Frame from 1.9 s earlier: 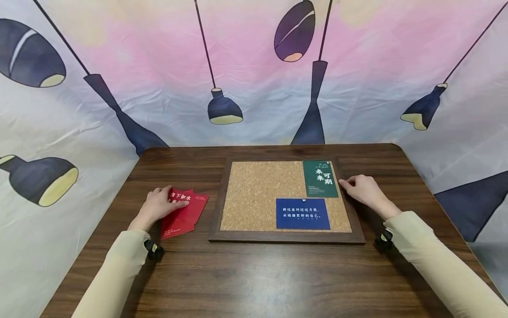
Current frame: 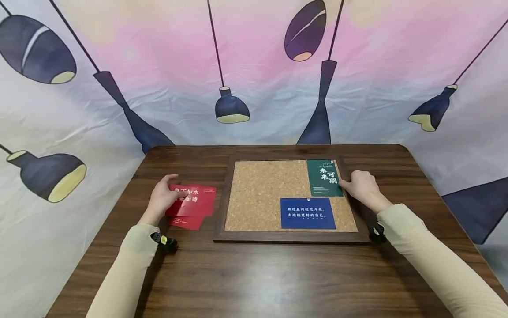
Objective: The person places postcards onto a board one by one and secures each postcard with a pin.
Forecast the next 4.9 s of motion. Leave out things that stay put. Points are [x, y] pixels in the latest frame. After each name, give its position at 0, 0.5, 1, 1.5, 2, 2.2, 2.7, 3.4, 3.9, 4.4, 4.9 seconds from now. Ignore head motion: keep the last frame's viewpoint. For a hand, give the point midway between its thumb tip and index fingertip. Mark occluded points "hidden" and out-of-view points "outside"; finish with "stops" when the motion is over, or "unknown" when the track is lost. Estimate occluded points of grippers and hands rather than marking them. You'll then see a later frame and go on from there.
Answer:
red postcard with horizontal white text: [191, 201] [194, 199] [194, 198] [195, 193] [197, 185] [198, 185] [203, 183] [217, 177] [239, 166] [260, 167] [271, 167]
left hand: [173, 184] [176, 184] [177, 183] [176, 177] [177, 170] [179, 170] [184, 169] [196, 163] [215, 152] [236, 152] [250, 152]

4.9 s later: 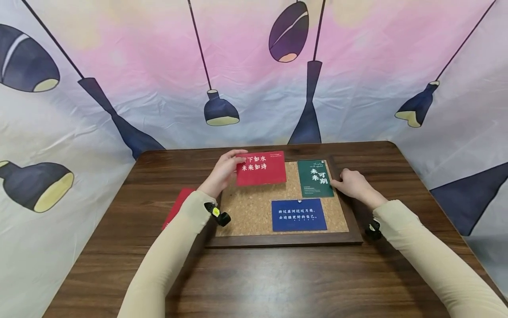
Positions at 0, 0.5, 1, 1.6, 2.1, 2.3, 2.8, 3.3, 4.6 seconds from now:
red postcard with horizontal white text: [261, 169] [266, 175] [269, 177] stops
left hand: [240, 155] [247, 161] [249, 166] [252, 175] [253, 181] stops
right hand: [332, 184] [332, 182] [331, 182] [332, 178] [332, 178] [332, 179] [355, 184] [371, 200] [375, 221]

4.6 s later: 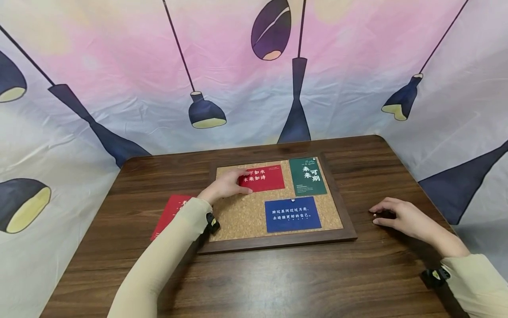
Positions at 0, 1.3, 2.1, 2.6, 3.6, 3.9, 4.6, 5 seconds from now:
small metal pushpin: [375, 215] [374, 217] [373, 200] [358, 183] [316, 168] [307, 165] [290, 158] [286, 155]
right hand: [367, 217] [370, 219] [367, 200] [353, 183] [311, 168] [302, 165] [285, 158] [281, 154]

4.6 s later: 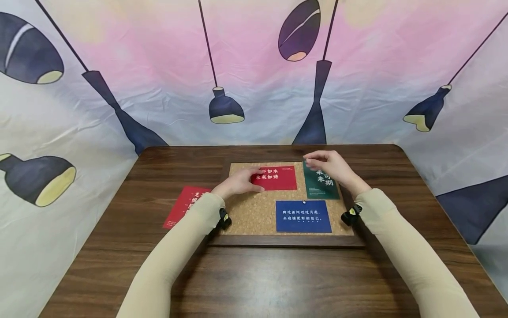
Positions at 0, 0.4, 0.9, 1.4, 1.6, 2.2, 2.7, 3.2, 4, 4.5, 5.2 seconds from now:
small metal pushpin: [305, 160] [301, 157] [294, 164] [293, 166] [294, 166] [293, 165] [293, 165] [295, 165] [297, 164] stops
left hand: [257, 181] [258, 181] [258, 180] [258, 180] [259, 180] [259, 178] [260, 177] [265, 176] [268, 174] unknown
right hand: [300, 159] [296, 155] [289, 160] [288, 164] [289, 164] [288, 163] [288, 162] [289, 162] [292, 161] stops

